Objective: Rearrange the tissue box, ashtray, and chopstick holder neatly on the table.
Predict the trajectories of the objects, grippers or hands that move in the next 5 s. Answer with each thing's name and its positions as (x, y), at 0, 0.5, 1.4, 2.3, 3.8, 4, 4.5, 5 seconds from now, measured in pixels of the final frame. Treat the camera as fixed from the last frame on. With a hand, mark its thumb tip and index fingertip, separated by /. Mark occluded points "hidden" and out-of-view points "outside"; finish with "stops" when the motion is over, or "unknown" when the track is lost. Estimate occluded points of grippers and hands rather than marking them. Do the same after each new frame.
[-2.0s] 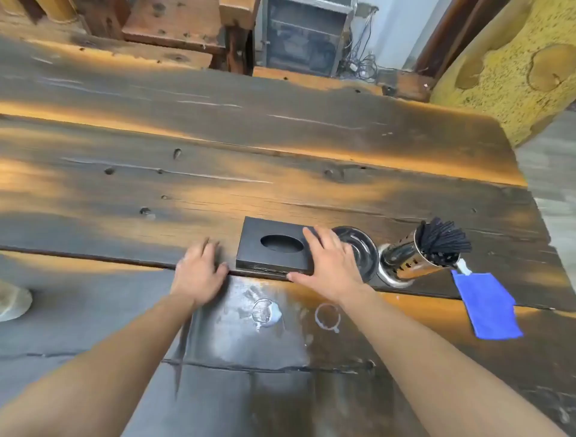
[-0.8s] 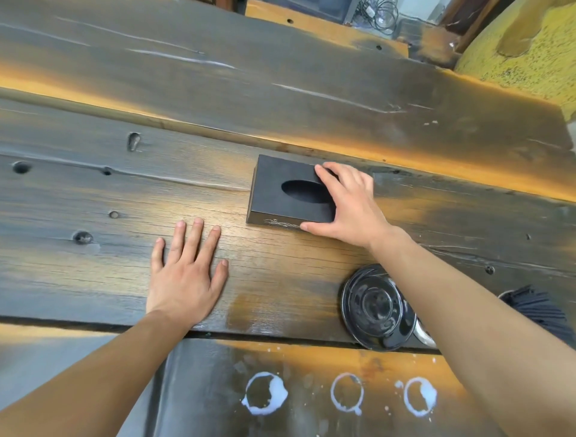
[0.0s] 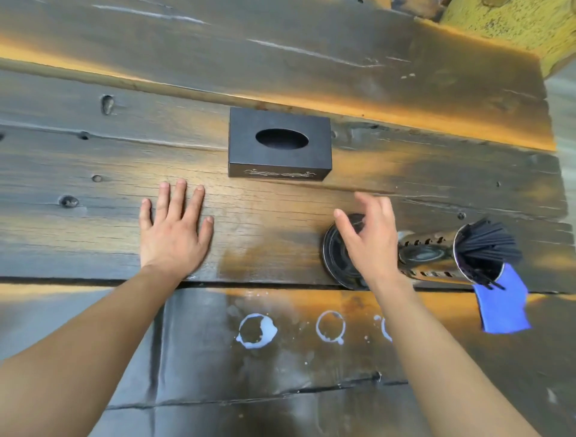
round black ashtray: (347, 252) (356, 250) (366, 172) (361, 156) stops
steel holder with black chopsticks: (445, 257) (445, 257) (445, 257) (445, 257) (441, 157) (440, 154) (428, 155) (428, 155)
blue cloth with white tag: (502, 304) (502, 304) (502, 304) (502, 304) (502, 304) (502, 304) (502, 304) (500, 286)
left hand: (206, 215)/(196, 186) (290, 233)/(276, 201) (293, 233)/(278, 199) (292, 232)/(277, 198) (290, 232)/(276, 198) stops
right hand: (339, 211)/(357, 195) (377, 279)/(377, 277) (383, 205)/(380, 201) (377, 257)/(387, 262) (410, 170)/(447, 169) (409, 165)/(442, 169) (458, 236)/(485, 238) (487, 281)/(499, 277)

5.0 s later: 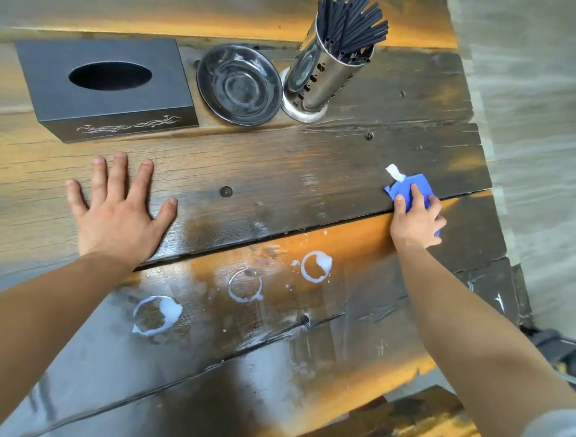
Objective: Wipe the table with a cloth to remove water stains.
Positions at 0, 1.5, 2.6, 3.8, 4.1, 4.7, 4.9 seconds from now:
blue cloth with white tag: (414, 198) (91, 272) outside (228, 335) (248, 381) outside outside
left hand: (169, 196)/(136, 159) (64, 337)/(23, 309) (121, 342)/(84, 302) (178, 324)/(152, 293) (177, 325)/(152, 292) (200, 326)/(174, 293) (254, 316)/(232, 282)
right hand: (401, 197)/(413, 190) (119, 261)/(113, 226) outside (219, 312)/(205, 285) (238, 360)/(222, 336) (276, 431)/(258, 414) (307, 412)/(292, 409)

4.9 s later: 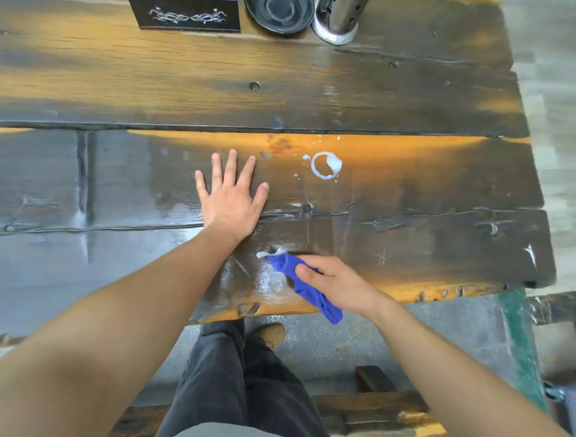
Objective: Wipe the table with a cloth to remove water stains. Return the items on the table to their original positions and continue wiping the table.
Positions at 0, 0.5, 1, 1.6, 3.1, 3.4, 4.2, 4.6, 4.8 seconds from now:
black tissue box: (185, 11) (185, 11) (185, 11) (185, 11) (185, 11) (185, 11) outside stops
blue cloth with white tag: (304, 284) (393, 141) (326, 136) (322, 214) (425, 178) (403, 162) stops
left hand: (261, 184)/(248, 159) (263, 185)/(248, 157) (262, 185)/(248, 157) (263, 185)/(248, 156) (265, 184)/(252, 158) (234, 155)/(231, 157) (151, 100)/(129, 73) stops
right hand: (295, 267)/(282, 269) (384, 142)/(385, 132) (306, 153)/(298, 137) (302, 231)/(293, 213) (395, 174)/(412, 155) (310, 131)/(322, 107) (172, 14)/outside (173, 10)/outside (173, 9)/outside

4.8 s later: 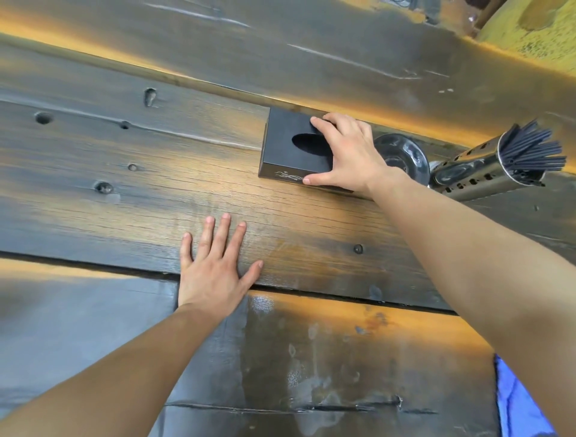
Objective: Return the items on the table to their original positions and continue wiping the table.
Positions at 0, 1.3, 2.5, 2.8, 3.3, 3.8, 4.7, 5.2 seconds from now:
black tissue box: (309, 150) (317, 256) stops
round black ashtray: (401, 159) (401, 159) (401, 159) (395, 167) (399, 181) (412, 247) (402, 267) (404, 268)
left hand: (257, 259)/(238, 221) (255, 255)/(239, 221) (319, 317)/(266, 299) stops
right hand: (303, 178)/(316, 120) (313, 298)/(323, 229) (405, 214)/(413, 209) (406, 196)/(404, 201) (413, 216)/(415, 215) (427, 281)/(424, 280) (418, 299)/(422, 296) (464, 227)/(501, 217)

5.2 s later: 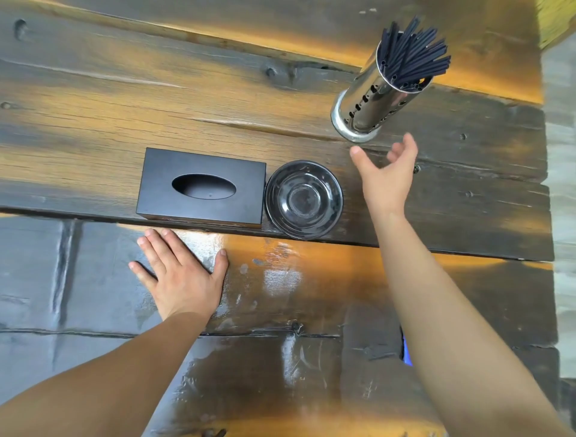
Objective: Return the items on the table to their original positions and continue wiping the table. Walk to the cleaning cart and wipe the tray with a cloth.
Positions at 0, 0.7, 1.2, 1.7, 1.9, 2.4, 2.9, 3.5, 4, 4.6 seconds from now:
steel holder with black chopsticks: (381, 90) (384, 90) (396, 130) (392, 193) (388, 200) (375, 200) stops
blue cloth with white tag: (408, 351) (408, 351) (408, 351) (408, 351) (408, 351) (408, 351) (431, 313) (366, 403) outside outside
left hand: (215, 250)/(158, 233) (216, 250)/(159, 234) (216, 250)/(158, 233) (216, 249)/(158, 233) (217, 248)/(158, 232) (215, 248)/(157, 232) (215, 249)/(157, 234) (205, 258)/(160, 232) (257, 371)/(255, 357) outside
right hand: (353, 148)/(403, 139) (354, 97)/(394, 93) (370, 138)/(405, 141) (366, 206)/(402, 206) (361, 215)/(397, 213) (371, 237)/(425, 227) (405, 311)/(423, 296) (352, 379)/(359, 364) outside outside

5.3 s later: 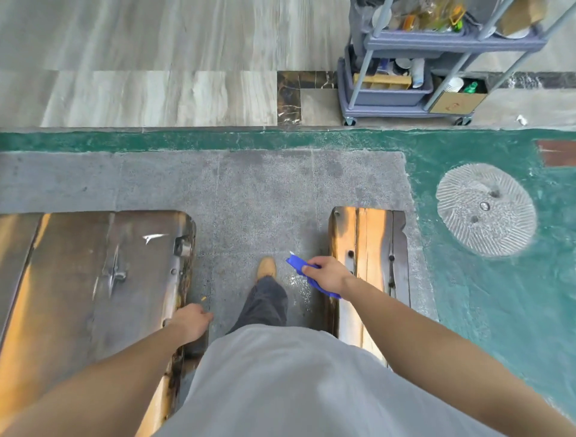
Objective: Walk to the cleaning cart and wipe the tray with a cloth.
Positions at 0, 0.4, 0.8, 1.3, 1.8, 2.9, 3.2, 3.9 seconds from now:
blue cloth with white tag: (311, 274) (313, 191) (380, 188) (411, 112) (431, 44) outside outside outside
left hand: (206, 312)/(201, 326) (221, 212)/(217, 218) (300, 142)/(291, 138) (333, 78)/(331, 76) (343, 49)/(340, 47) outside outside outside
right hand: (305, 268)/(309, 281) (311, 190)/(311, 200) (377, 186)/(376, 192) (407, 111)/(403, 120) (428, 46)/(424, 56) outside outside outside

